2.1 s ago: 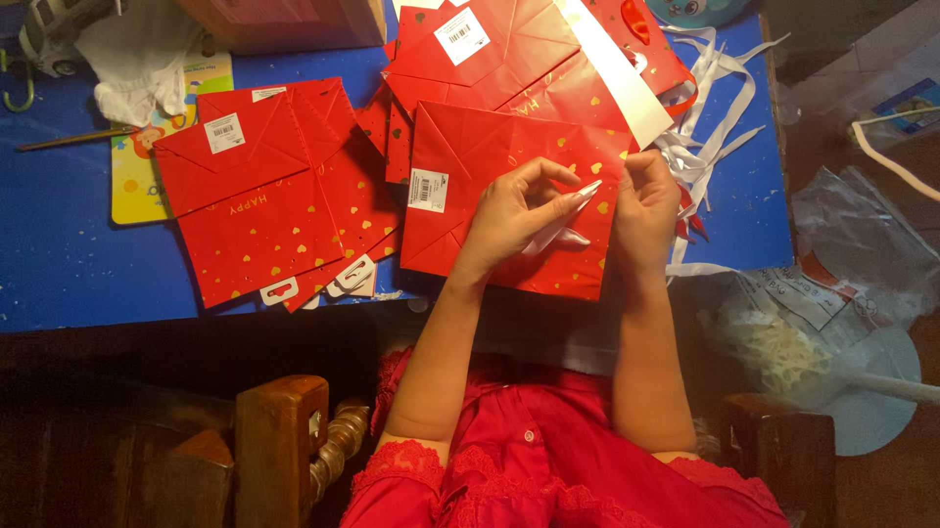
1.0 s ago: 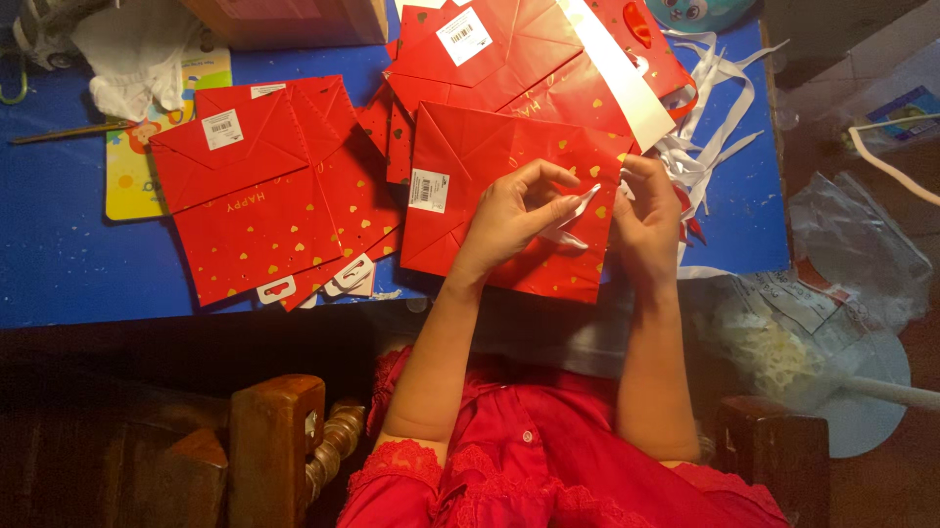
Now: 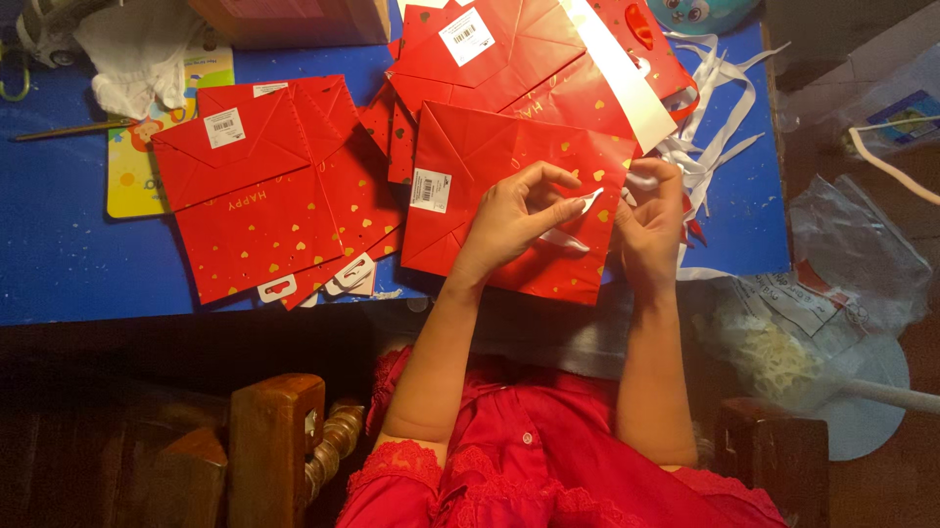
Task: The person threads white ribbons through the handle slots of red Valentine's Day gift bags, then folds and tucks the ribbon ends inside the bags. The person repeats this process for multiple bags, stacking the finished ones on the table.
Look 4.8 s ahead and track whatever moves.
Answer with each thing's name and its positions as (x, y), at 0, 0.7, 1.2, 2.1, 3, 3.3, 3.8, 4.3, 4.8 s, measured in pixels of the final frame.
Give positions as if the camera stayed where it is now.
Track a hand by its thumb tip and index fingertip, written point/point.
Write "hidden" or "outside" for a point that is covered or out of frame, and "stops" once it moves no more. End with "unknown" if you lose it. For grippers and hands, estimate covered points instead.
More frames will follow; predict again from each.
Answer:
white ribbon: (564, 226) (567, 223) (569, 216) (587, 191) (592, 215) (585, 212) stops
left hand: (581, 206)/(575, 189) (587, 214)/(580, 222) (569, 194)/(571, 201) (591, 228)/(593, 167) (590, 235)/(601, 223) (589, 219)/(593, 205) (606, 219)/(595, 181) (589, 206)/(584, 188) (600, 219)/(590, 183)
right hand: (604, 188)/(634, 153) (617, 166)/(621, 164) (604, 180)/(602, 169) (603, 192)/(601, 178) (613, 177)/(613, 177) (624, 171)/(628, 154) (601, 192)/(597, 184) (634, 167)/(635, 160) (609, 184)/(612, 185)

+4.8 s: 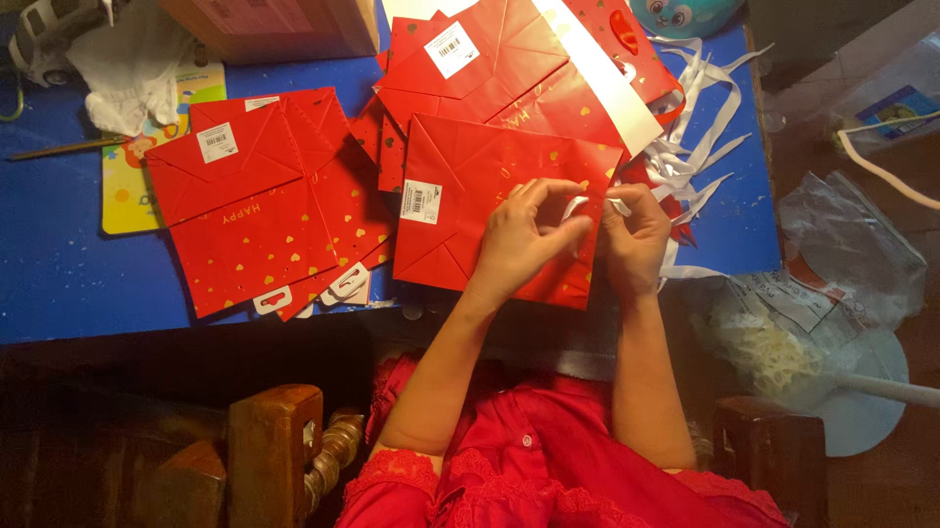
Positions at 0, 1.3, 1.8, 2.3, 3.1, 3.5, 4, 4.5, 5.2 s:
red Valentine's gift bag: (505, 211) (487, 208) (542, 90) (506, 110) (505, 117) (505, 117) hidden hidden hidden
red Valentine's gift bag: (241, 210) (241, 210) (241, 210) (241, 210) (228, 204) (202, 200) (480, 166) (520, 155) (518, 146)
white ribbon: (574, 216) (498, 215) (588, 94) (570, 184) (570, 184) (570, 184) hidden hidden hidden
left hand: (590, 223)/(580, 188) (490, 250)/(482, 247) (570, 150)/(567, 132) (357, 201)/(351, 177) (343, 221)/(280, 175) (239, 235)/(226, 197) (426, 280)/(405, 243) (547, 286)/(519, 222) (584, 257)/(555, 192)
right hand: (598, 189)/(602, 189) (534, 267)/(526, 241) (587, 203)/(600, 141) (613, 195)/(615, 187) (540, 230)/(528, 232) (543, 255)/(534, 259) (607, 276)/(640, 206) (713, 233)/(710, 213) (712, 117)/(728, 71)

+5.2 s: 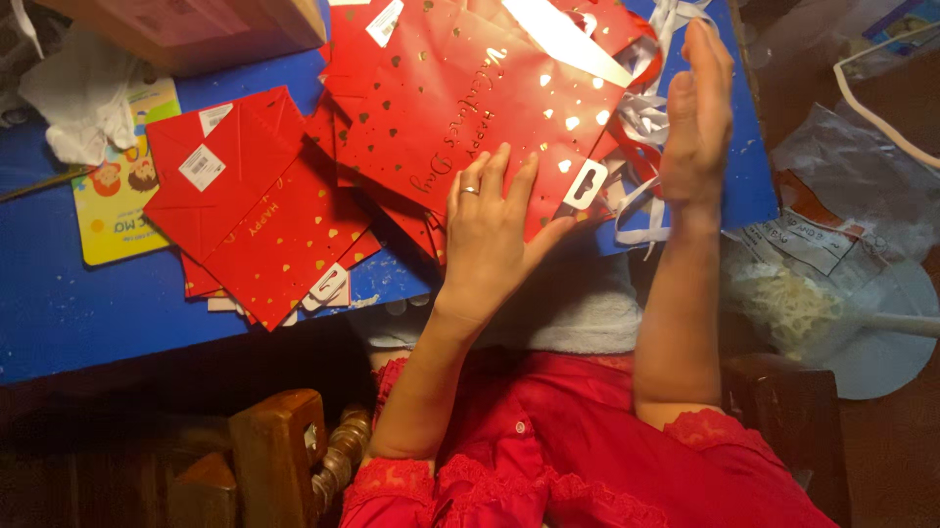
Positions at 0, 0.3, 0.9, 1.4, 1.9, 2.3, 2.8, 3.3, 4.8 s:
red Valentine's gift bag: (473, 110) (473, 112) (473, 117) (477, 121) (466, 117) (464, 113) (462, 110) (467, 109) (454, 112)
white ribbon: hidden hidden hidden hidden (693, 180) (586, 191) (572, 198) hidden (488, 165)
left hand: (565, 220)/(526, 155) (562, 218)/(530, 155) (558, 213)/(522, 160) (551, 209)/(520, 161) (524, 191)/(515, 157) (504, 174)/(514, 176) (511, 175)/(514, 182) (520, 180)/(520, 175) (526, 172)/(520, 164)
right hand: (679, 48)/outside (637, 38)/(630, 19) (650, 141)/(655, 134) (729, 133)/(752, 106) (701, 116)/(711, 124) (544, 187)/(556, 177) (540, 192)/(550, 184) (541, 193)/(542, 173) (543, 162)/(541, 162)

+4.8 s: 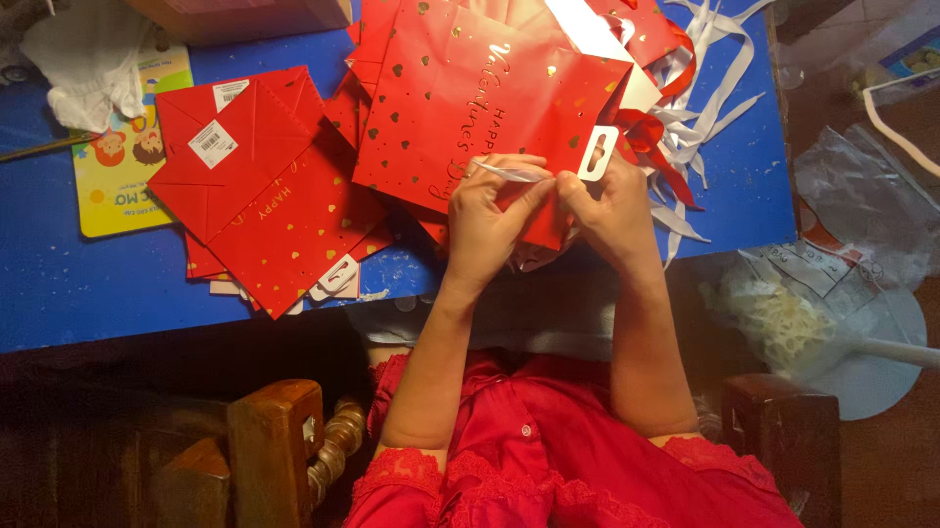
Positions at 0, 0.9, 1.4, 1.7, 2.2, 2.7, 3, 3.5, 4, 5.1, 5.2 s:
white ribbon: (508, 173) (533, 183) (497, 147) (497, 153) (486, 143) (531, 113) (500, 124) (495, 129) (454, 130) (499, 247) (511, 252)
left hand: (548, 184)/(542, 175) (553, 205)/(553, 169) (527, 168)/(527, 160) (544, 186)/(544, 175) (521, 168)/(523, 165) (540, 190)/(540, 179) (506, 155)/(507, 157) (534, 176)/(534, 169) (479, 149)/(488, 132) (489, 154)/(498, 159) (539, 142)/(544, 144)
right hand: (564, 175)/(561, 174) (564, 177)/(559, 166) (564, 178)/(562, 163) (570, 193)/(560, 161) (572, 184)/(553, 155) (566, 183)/(557, 163) (569, 183)/(557, 156) (564, 181)/(558, 159) (601, 162)/(565, 153) (584, 187)/(574, 173) (578, 188)/(568, 170)

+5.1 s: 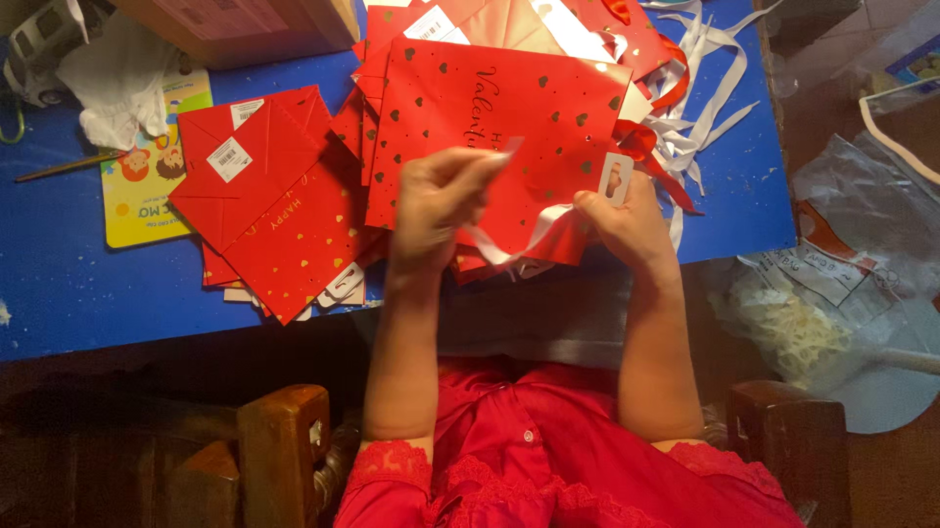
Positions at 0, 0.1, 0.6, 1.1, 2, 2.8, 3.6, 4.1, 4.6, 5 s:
white ribbon: (499, 255) (510, 260) (515, 268) (511, 270) (509, 257) (516, 225) (526, 200) (525, 191) (506, 170) (519, 167)
left hand: (488, 166)/(497, 171) (536, 154)/(542, 155) (555, 151)/(551, 162) (559, 148)/(555, 162) (554, 142)/(551, 163) (546, 138)/(547, 161) (537, 132)/(549, 150) (543, 136)/(549, 130) (510, 121)/(519, 118) (522, 131)/(530, 125)
right hand: (583, 197)/(574, 183) (578, 198)/(568, 181) (574, 203)/(589, 116) (570, 203)/(585, 121) (574, 147)/(577, 138) (576, 141)/(578, 122) (581, 151)/(585, 128) (586, 146)/(596, 108) (605, 126)/(606, 124) (586, 147)/(606, 104)

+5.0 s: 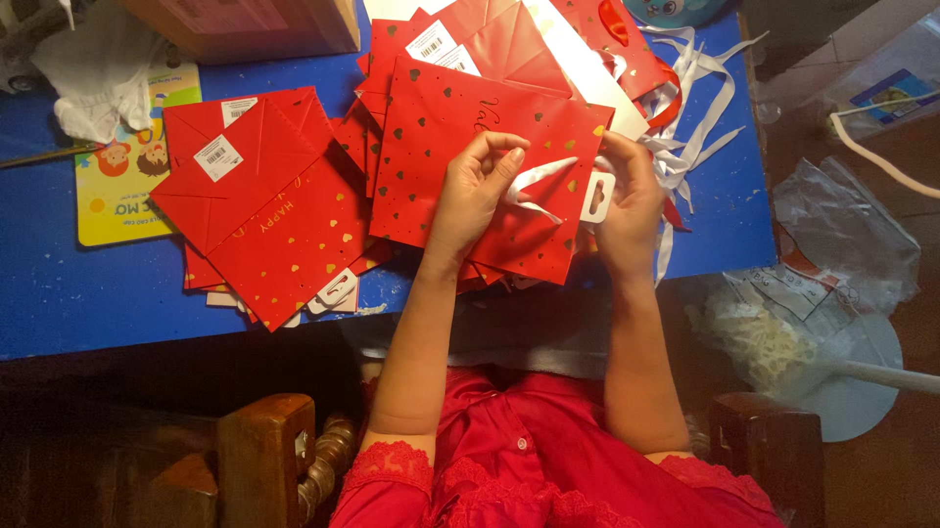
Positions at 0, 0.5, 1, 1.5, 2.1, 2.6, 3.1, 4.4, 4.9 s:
red Valentine's gift bag: (488, 167) (488, 168) (488, 167) (482, 168) (489, 160) (527, 159) (491, 200) (485, 148) (477, 142)
white ribbon: (514, 188) (540, 180) (532, 178) (553, 188) (571, 179) (586, 274) (482, 208) (586, 191) (577, 180)
white ribbon: hidden hidden hidden hidden hidden hidden hidden (679, 178) (706, 162)
left hand: (518, 153)/(526, 147) (522, 151)/(530, 145) (525, 151)/(530, 147) (585, 249)/(554, 143) (543, 217)/(535, 209) (541, 311)/(551, 312) (439, 241)/(433, 239) (555, 225)/(540, 181) (536, 220)/(524, 199)
right hand: (580, 172)/(600, 132) (616, 146)/(616, 139) (576, 171)/(581, 157) (591, 173)/(598, 158) (627, 179)/(621, 177) (538, 222)/(537, 205) (491, 389)/(466, 348) (690, 191)/(683, 183) (733, 207)/(738, 204)

